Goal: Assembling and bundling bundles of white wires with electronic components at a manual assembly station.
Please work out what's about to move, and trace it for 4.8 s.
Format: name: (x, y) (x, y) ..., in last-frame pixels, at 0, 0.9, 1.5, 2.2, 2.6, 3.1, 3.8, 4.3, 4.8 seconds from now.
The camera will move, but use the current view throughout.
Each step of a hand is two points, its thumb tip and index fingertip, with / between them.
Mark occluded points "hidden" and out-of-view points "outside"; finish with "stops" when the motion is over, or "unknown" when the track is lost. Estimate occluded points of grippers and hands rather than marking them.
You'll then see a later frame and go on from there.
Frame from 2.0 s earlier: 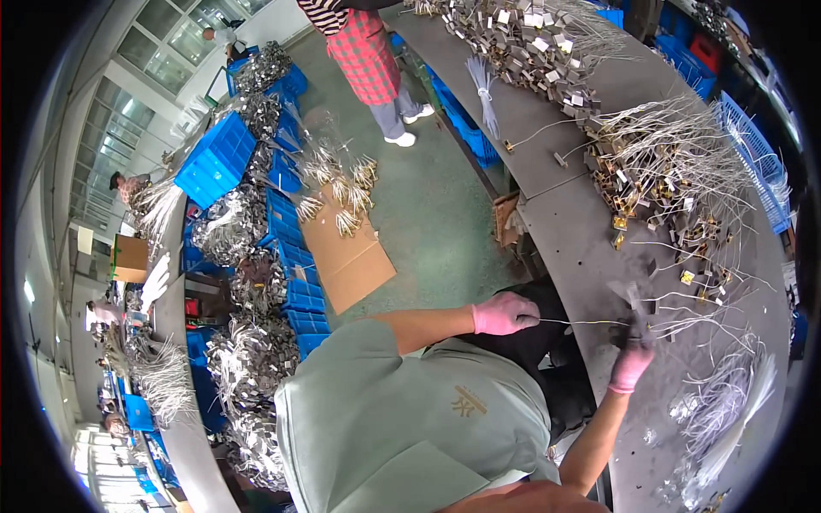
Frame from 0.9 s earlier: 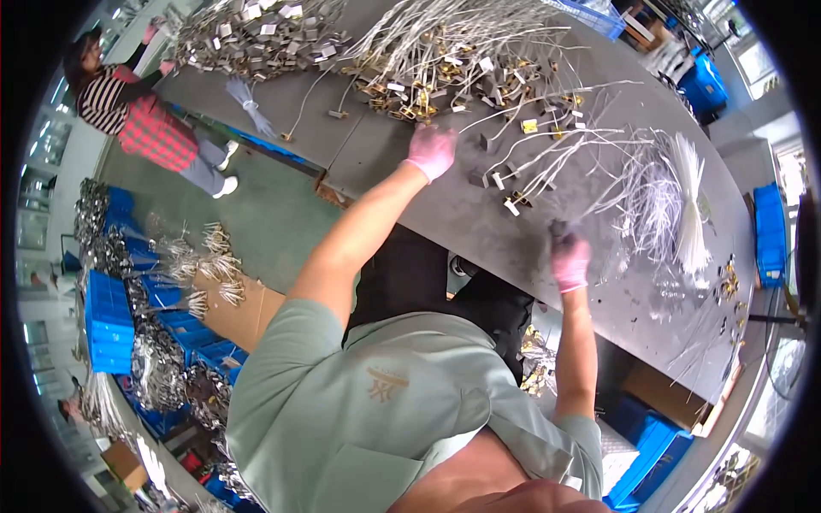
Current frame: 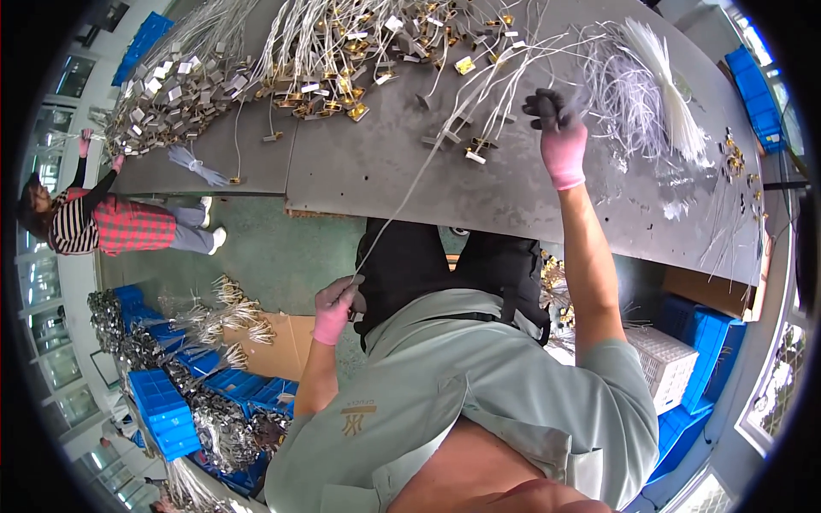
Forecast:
white wire with metal component: (423, 173) (464, 178) (469, 180) (469, 166) (453, 160) (487, 75) hidden hidden hidden
white wire with metal component: hidden hidden hidden hidden hidden hidden (391, 166) (374, 189) (390, 175)
left hand: (354, 287)/(361, 280) (359, 279)/(364, 271) (365, 282)/(371, 273) (361, 232)/(387, 227) (379, 200)/(403, 198) (439, 106)/(432, 90) (359, 274)/(356, 273) (318, 304)/(318, 315) (321, 295)/(321, 304)
right hand: (543, 107)/(538, 99) (593, 108)/(580, 102) (591, 108)/(579, 103) (561, 89)/(542, 84) (489, 139)/(485, 140) (547, 91)/(533, 98) (417, 123)/(408, 125) (461, 86)/(451, 86) (490, 73)/(478, 74)

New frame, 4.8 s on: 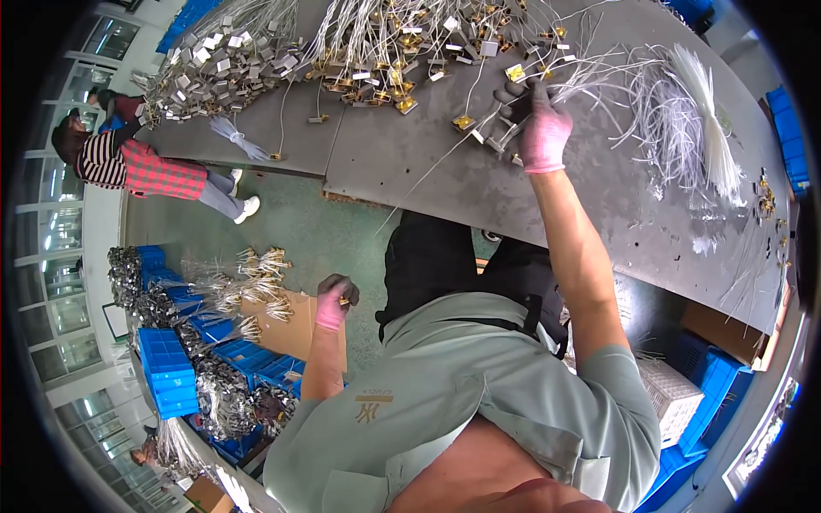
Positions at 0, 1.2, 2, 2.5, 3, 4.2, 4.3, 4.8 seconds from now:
white wire with metal component: (430, 171) (569, 88) hidden hidden hidden hidden hidden hidden
white wire with metal component: hidden (455, 87) (474, 190) (478, 183) (485, 183) (544, 88) (566, 79) (621, 152)
left hand: (346, 280)/(345, 289) (435, 129)/(432, 125) (373, 286)/(372, 299) (364, 278)/(373, 287) (372, 273)/(378, 286) (487, 109)/(491, 104) (499, 81)/(509, 92) (492, 73)/(488, 53)
right hand: (537, 82)/(525, 82) (578, 173)/(579, 175) (577, 112)/(566, 103) (591, 107)/(579, 105) (621, 107)/(606, 101) (542, 102)/(539, 112) (570, 97)/(566, 105) (568, 202)/(564, 192)

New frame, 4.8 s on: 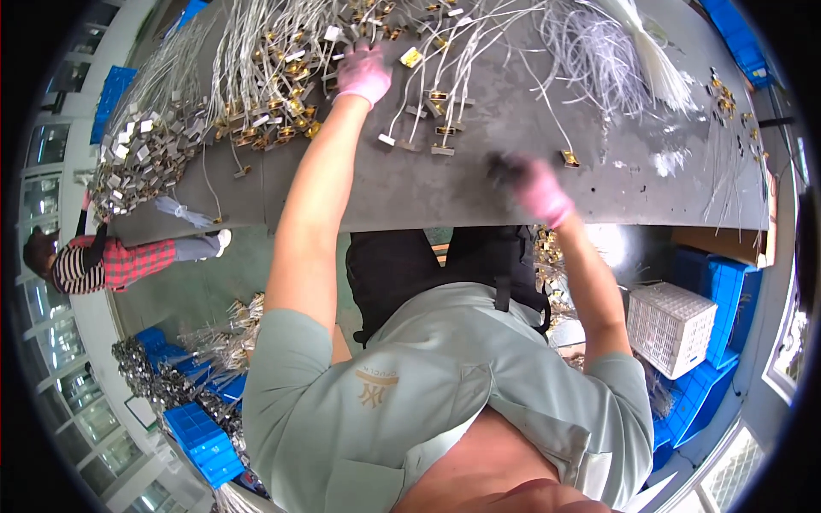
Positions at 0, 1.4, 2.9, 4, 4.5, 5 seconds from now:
white wire with metal component: hidden (391, 166) (381, 222) (371, 170) (396, 141) (452, 73)
left hand: (388, 68)/(378, 48) (353, 310)/(349, 303) (383, 269)/(389, 266) (350, 258)/(358, 255) (345, 189)/(354, 177) (426, 117)/(421, 108)
right hand: (501, 172)/(495, 163) (478, 52)/(467, 49) (394, 153)/(400, 146) (370, 126)/(367, 142) (362, 170)/(372, 178) (430, 139)/(422, 122)

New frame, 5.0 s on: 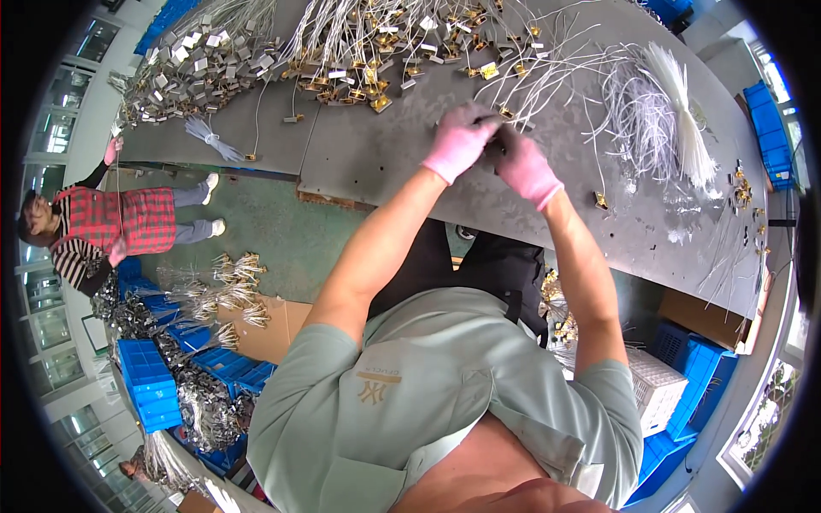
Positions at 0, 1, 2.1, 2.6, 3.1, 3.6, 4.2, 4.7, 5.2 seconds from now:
white wire with metal component: (526, 96) (510, 121) hidden hidden hidden hidden hidden hidden hidden
white wire with metal component: hidden (368, 126) (441, 165) (466, 145) (514, 127) (524, 102) (542, 113) stops
left hand: (499, 124)/(495, 115) (333, 234)/(335, 211) (364, 258)/(370, 242) (400, 207)/(408, 199) (417, 169)/(428, 152) (458, 133)/(445, 110) (501, 170)/(491, 129) (450, 84)/(440, 63) (444, 73)/(434, 52)
right hand: (493, 145)/(490, 129) (457, 196)/(457, 185) (447, 159)/(446, 160) (446, 149)/(438, 159) (437, 166)/(436, 170) (478, 116)/(480, 124) (632, 161)/(643, 172) (639, 198)/(635, 202) (628, 189)/(645, 193)

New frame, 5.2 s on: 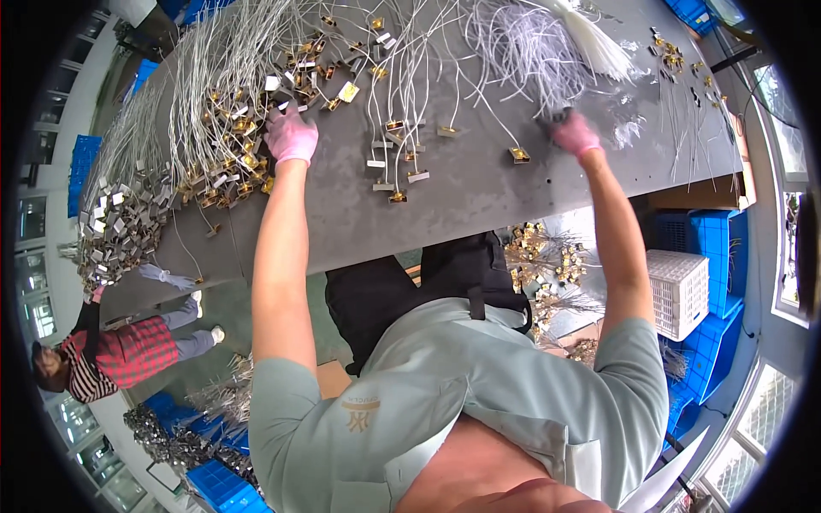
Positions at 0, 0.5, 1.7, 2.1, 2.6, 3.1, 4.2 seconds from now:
white wire with metal component: hidden hidden (281, 238) (367, 231) (438, 219) (430, 206) (401, 211)
translucent plastic sleeve: (549, 83) (545, 103) (544, 116) (537, 110) (549, 75) (548, 71) (426, 158)
left hand: (310, 119)/(291, 105) (320, 157)/(309, 147) (301, 336)/(307, 355) (338, 350)/(341, 361) (354, 321)/(350, 334) (340, 316)/(337, 328) (352, 294)/(342, 310)
right hand: (544, 121)/(564, 114) (556, 107)/(571, 103) (564, 137)/(560, 133) (542, 143)/(536, 138) (533, 82)/(523, 78) (535, 71)/(525, 70) (412, 206)/(414, 202)

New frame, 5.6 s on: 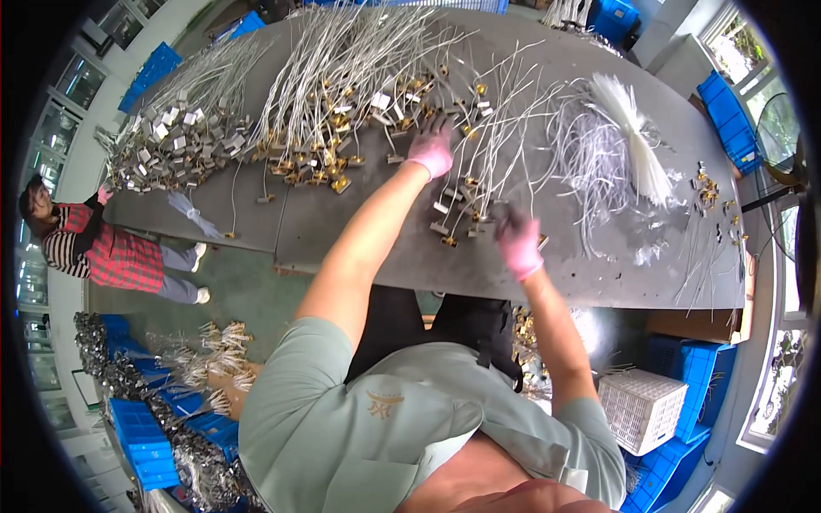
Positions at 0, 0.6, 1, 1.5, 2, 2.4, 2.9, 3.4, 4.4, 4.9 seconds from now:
white wire with metal component: (446, 83) (435, 191) (407, 227) (411, 225) (436, 209) (451, 156) (465, 148) (465, 148) hidden hidden
white wire with metal component: hidden hidden hidden hidden hidden hidden (391, 110) (387, 106) (399, 229) (398, 226)
left hand: (448, 142)/(449, 113) (388, 265)/(382, 259) (320, 328)/(328, 345) (341, 306)/(344, 328) (331, 241)/(367, 231) (413, 199)/(414, 190) (373, 189)/(369, 179) (410, 162)/(403, 149) (329, 349)/(332, 328) (319, 336)/(318, 311)
right hand: (496, 217)/(495, 208) (434, 212)/(423, 205) (492, 146)/(483, 140) (446, 187)/(449, 198) (409, 223)/(407, 230) (456, 162)/(461, 159) (589, 258)/(595, 257) (598, 255)/(592, 255) (448, 167)/(445, 166) (489, 149)/(482, 150)

